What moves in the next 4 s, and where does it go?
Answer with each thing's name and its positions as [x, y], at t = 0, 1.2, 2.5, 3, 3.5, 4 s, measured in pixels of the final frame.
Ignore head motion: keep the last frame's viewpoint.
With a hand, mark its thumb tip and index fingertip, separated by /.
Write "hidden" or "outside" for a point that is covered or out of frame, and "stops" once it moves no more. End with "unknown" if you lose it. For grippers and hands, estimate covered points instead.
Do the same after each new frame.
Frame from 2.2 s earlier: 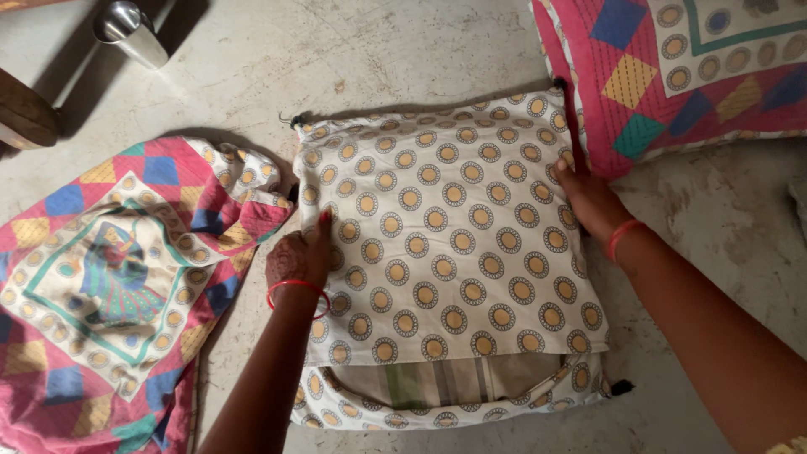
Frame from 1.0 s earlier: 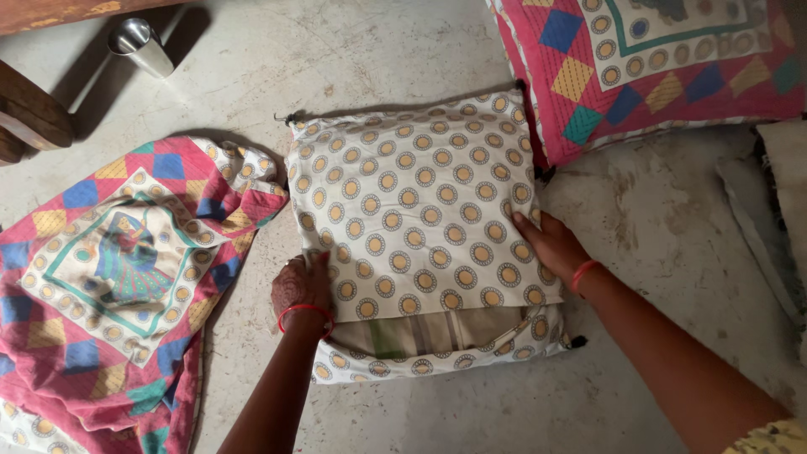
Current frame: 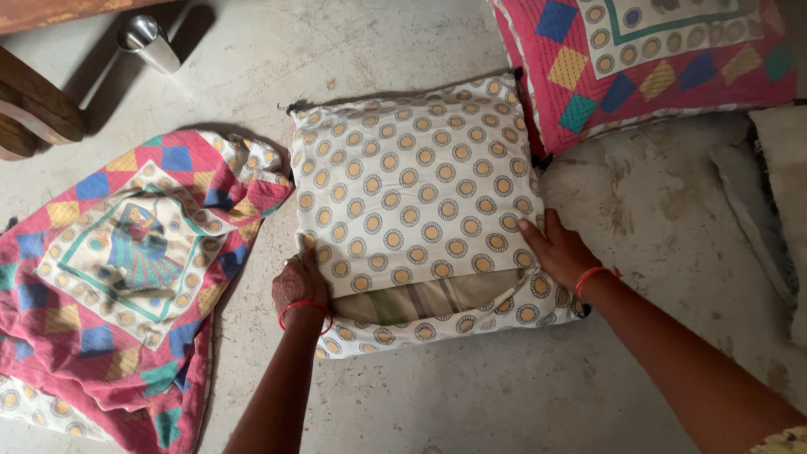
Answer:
left hand: [310, 247]/[306, 266] [481, 314]/[463, 306] [461, 295]/[448, 266] [467, 287]/[451, 262] [427, 281]/[425, 262] [385, 281]/[386, 261]
right hand: [520, 220]/[536, 227] [522, 310]/[526, 293] [526, 278]/[529, 265] [520, 288]/[524, 284] [495, 283]/[492, 277] [477, 285]/[481, 274]

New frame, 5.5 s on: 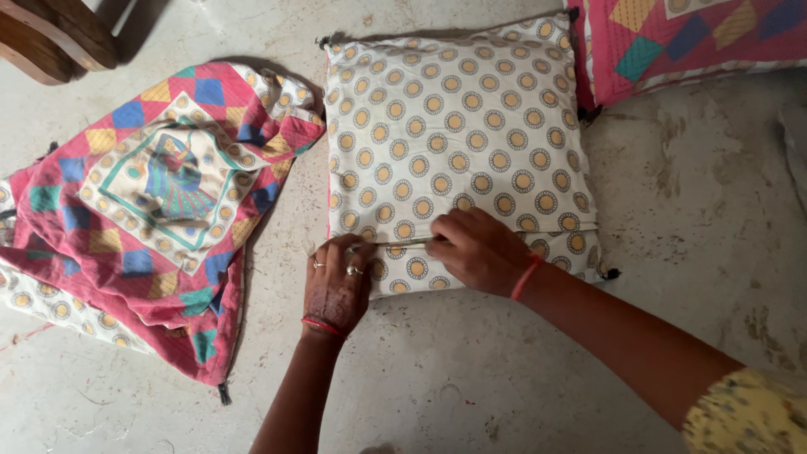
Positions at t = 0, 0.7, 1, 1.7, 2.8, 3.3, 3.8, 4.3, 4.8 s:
left hand: [366, 269]/[371, 245] [353, 245]/[350, 232] [348, 253]/[352, 236] [379, 251]/[379, 234] [512, 236]/[509, 209] [504, 235]/[510, 215] [495, 242]/[505, 221] [485, 238]/[495, 222] [503, 224]/[512, 206]
right hand: [435, 252]/[433, 247] [399, 243]/[395, 236] [415, 255]/[405, 249] [508, 239]/[501, 227] [578, 235]/[573, 227] [574, 238]/[572, 227] [557, 247]/[560, 231] [536, 234]/[532, 226] [556, 212]/[553, 204]

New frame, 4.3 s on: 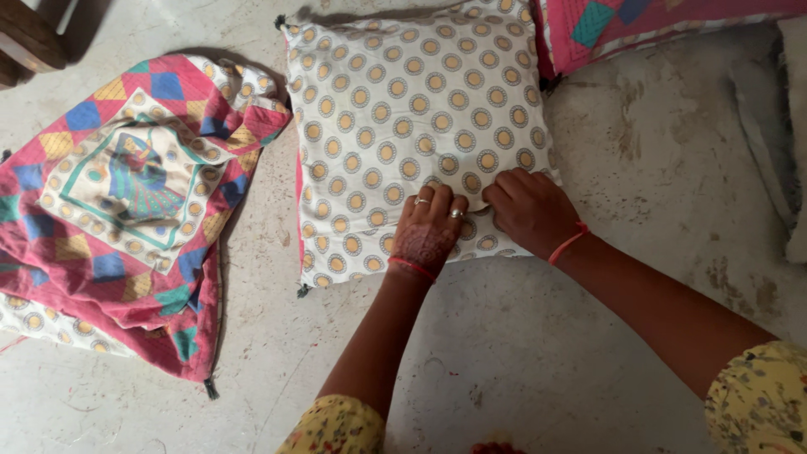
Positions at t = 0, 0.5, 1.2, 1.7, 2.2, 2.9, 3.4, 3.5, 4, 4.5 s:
white cushion with yellow circle pattern: [421, 136] [428, 134] [423, 136] [419, 140] [406, 140] [405, 130] [410, 131] [411, 132] [402, 126] [393, 141]
left hand: [450, 217]/[458, 200] [467, 201]/[474, 182] [398, 232]/[412, 207] [345, 246]/[339, 220] [311, 244]/[295, 206] [321, 227]/[287, 199] [308, 231]/[288, 208] [308, 231]/[287, 211] [311, 227]/[294, 214] [317, 232]/[318, 211]
right hand: [498, 209]/[492, 201] [516, 184]/[512, 177] [476, 210]/[477, 207] [391, 222]/[392, 218] [356, 153]/[362, 150] [308, 62]/[304, 36] [317, 47]/[317, 24] [319, 43]/[320, 25] [316, 115]/[306, 83] [347, 191]/[345, 158]

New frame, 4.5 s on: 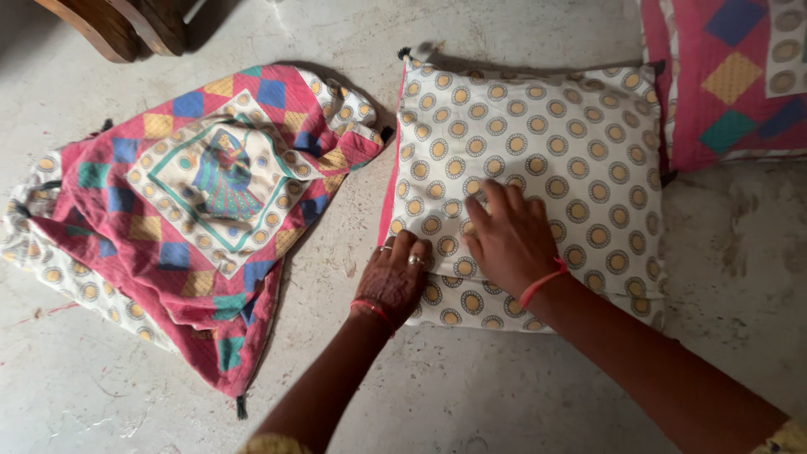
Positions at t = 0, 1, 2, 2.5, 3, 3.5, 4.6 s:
white cushion with yellow circle pattern: [527, 199] [512, 203] [503, 202] [507, 196] [520, 200] [521, 195] [522, 187]
left hand: [417, 269]/[423, 248] [436, 267]/[430, 254] [432, 264]/[435, 247] [453, 286]/[448, 259] [436, 282]/[450, 269] [516, 316]/[525, 285] [507, 256]/[513, 241]
right hand: [467, 238]/[473, 204] [469, 253]/[469, 221] [462, 263]/[459, 254] [497, 285]/[490, 269] [546, 294]/[544, 282] [641, 308]/[665, 301] [623, 282]/[635, 270]

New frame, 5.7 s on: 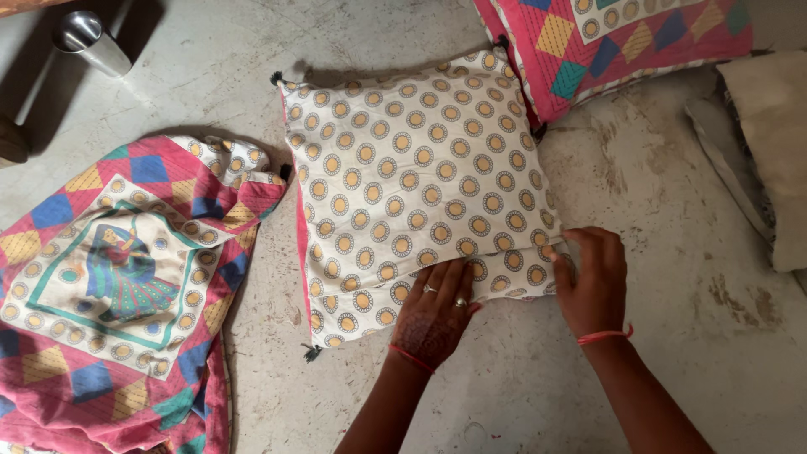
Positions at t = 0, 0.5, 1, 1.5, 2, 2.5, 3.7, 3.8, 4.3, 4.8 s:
left hand: [475, 299]/[466, 262] [517, 312]/[499, 255] [533, 313]/[518, 250] [549, 301]/[530, 246] [523, 316]/[504, 254] [512, 310]/[492, 257] [430, 342]/[405, 285] [427, 340]/[399, 284] [412, 326]/[382, 284] [341, 304]/[329, 282]
right hand: [554, 254]/[566, 234] [529, 253]/[524, 246] [557, 250]/[548, 232] [564, 250]/[569, 244] [532, 264]/[535, 250] [518, 266]/[514, 261] [418, 286]/[414, 271] [413, 280]/[407, 272] [399, 297]/[395, 287] [380, 285]/[380, 286]

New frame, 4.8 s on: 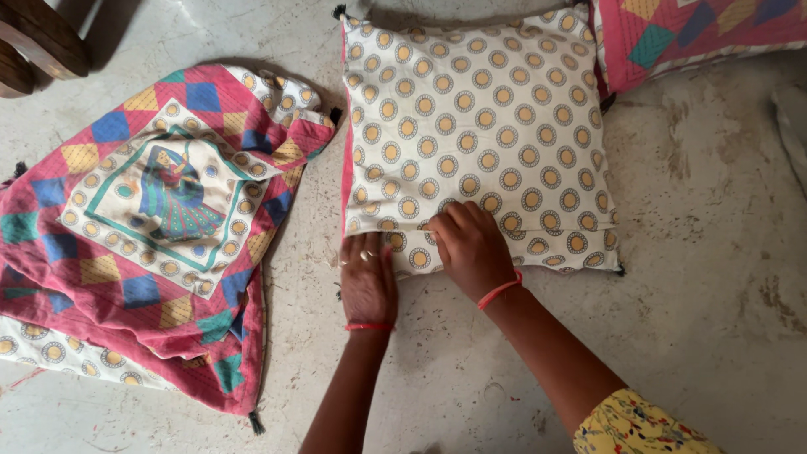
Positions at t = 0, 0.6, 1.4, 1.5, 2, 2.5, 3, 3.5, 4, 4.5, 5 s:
left hand: [391, 247]/[380, 223] [382, 225]/[375, 215] [374, 227]/[369, 229] [376, 224]/[371, 225] [400, 214]/[377, 226] [395, 210]/[371, 219] [369, 215]/[369, 220] [356, 215]/[350, 218] [372, 218]/[350, 220] [362, 231]/[341, 224] [384, 243]/[375, 217]
right hand: [436, 230]/[436, 232] [437, 229]/[436, 223] [436, 232]/[438, 226] [437, 232]/[437, 225] [579, 193]/[573, 175] [609, 197]/[595, 201] [626, 190]/[614, 193] [636, 191]/[627, 196] [609, 199]/[602, 207] [613, 202]/[631, 191] [518, 244]/[526, 225]

